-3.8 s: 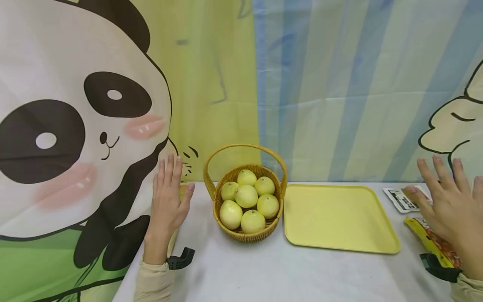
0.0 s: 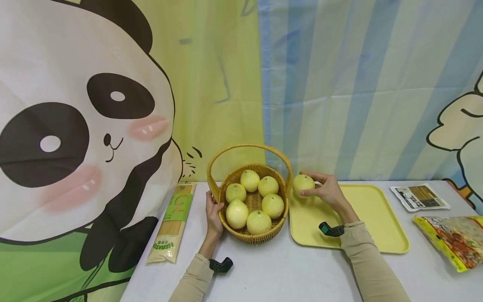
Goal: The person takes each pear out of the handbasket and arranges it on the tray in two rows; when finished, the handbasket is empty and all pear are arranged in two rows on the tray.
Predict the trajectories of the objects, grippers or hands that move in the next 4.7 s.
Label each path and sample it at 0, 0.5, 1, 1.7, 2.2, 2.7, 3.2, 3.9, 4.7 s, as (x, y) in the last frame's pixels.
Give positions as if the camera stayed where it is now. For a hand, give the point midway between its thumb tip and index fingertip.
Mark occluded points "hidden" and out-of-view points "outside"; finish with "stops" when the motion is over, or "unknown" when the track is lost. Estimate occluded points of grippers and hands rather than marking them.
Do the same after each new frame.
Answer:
yellow-green pear: (237, 214) (237, 214) (237, 214) (237, 214) (237, 214) (237, 214) (238, 214) (237, 213) (270, 188)
right hand: (300, 184) (298, 185) (297, 186) (304, 170) (266, 197) (235, 205) (231, 212) (232, 213) (269, 187)

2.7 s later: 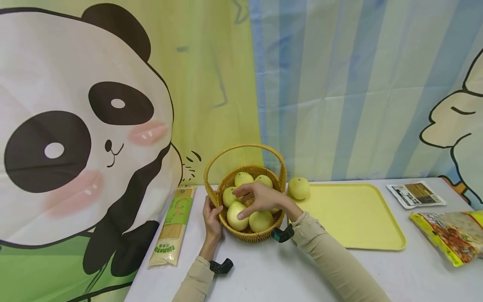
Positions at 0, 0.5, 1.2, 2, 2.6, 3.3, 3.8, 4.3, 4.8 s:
yellow-green pear: (238, 216) (238, 216) (236, 215) (267, 188) (313, 183) (324, 188) stops
right hand: (234, 206) (231, 213) (231, 215) (266, 187) (312, 181) (324, 185) (320, 186) (321, 183) (320, 172)

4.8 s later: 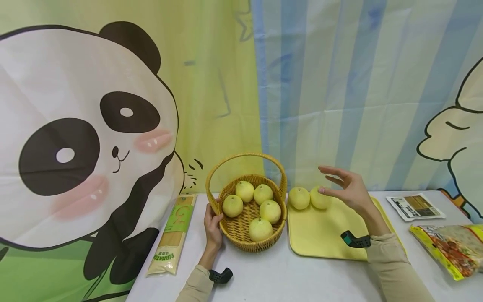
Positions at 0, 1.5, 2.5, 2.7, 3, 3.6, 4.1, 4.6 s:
yellow-green pear: (260, 230) (260, 230) (256, 230) (251, 227) (247, 212) (265, 202) (298, 203) (329, 192)
right hand: (320, 181) (246, 218) (249, 232) (245, 227) (242, 212) (262, 201) (295, 201) (328, 186)

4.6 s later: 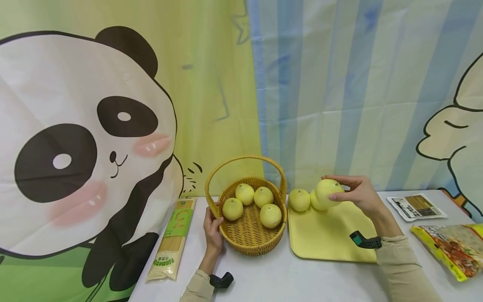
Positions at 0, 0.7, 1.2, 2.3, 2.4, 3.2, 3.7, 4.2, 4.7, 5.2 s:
yellow-green pear: (329, 193) (345, 198) stops
yellow-green pear: (270, 216) (270, 216) (270, 216) (270, 216) (270, 216) (270, 216) (270, 216) (269, 216) (262, 221) (258, 218)
right hand: (328, 187) (346, 190) (343, 191) (332, 177) (325, 178) (261, 198) (257, 210) (256, 217) (257, 223) (251, 221)

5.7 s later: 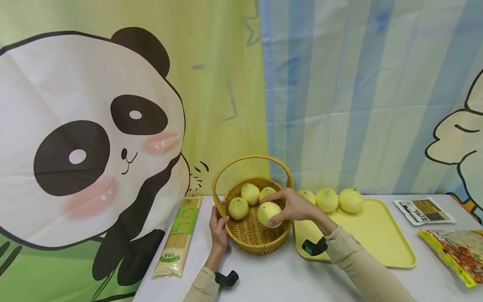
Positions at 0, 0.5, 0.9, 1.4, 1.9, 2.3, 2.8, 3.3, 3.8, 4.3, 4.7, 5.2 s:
yellow-green pear: (269, 215) (297, 205) (332, 193) (365, 187) (383, 195) (380, 198) stops
right hand: (263, 214) (295, 203) (329, 188) (365, 181) (384, 188) (381, 191) (378, 194) (378, 189) (355, 176) (296, 185) (278, 188) (250, 192)

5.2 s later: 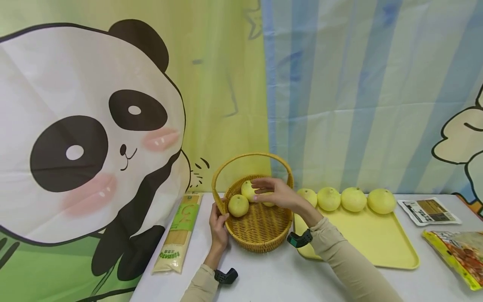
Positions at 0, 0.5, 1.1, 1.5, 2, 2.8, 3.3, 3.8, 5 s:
yellow-green pear: (239, 206) (239, 206) (239, 210) (240, 214) (241, 213) (274, 209) (304, 208) (311, 217) (310, 220)
right hand: (250, 191) (240, 194) (235, 208) (236, 214) (236, 212) (270, 208) (301, 206) (308, 215) (307, 218)

